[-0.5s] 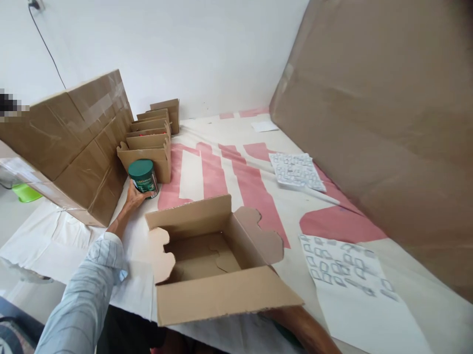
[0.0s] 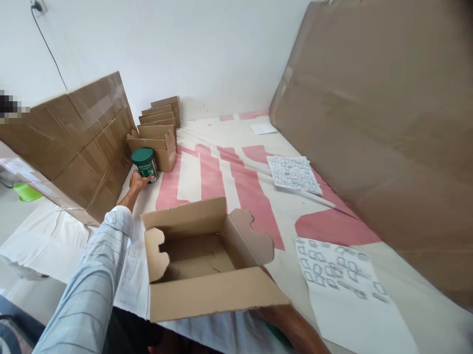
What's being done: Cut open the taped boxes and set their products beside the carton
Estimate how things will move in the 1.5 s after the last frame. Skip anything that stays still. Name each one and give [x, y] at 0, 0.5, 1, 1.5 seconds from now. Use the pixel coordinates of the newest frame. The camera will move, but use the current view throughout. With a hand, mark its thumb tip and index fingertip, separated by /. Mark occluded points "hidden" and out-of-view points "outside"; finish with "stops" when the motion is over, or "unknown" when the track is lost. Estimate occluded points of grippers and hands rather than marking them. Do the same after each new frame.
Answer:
green can with lid: [146, 165] [137, 170] stops
small open cardboard box: [202, 250] [197, 239] [164, 225] [139, 198]
left hand: [154, 177]/[146, 172] [144, 260]/[150, 214] [141, 263]/[135, 213] [125, 226]/[123, 226]

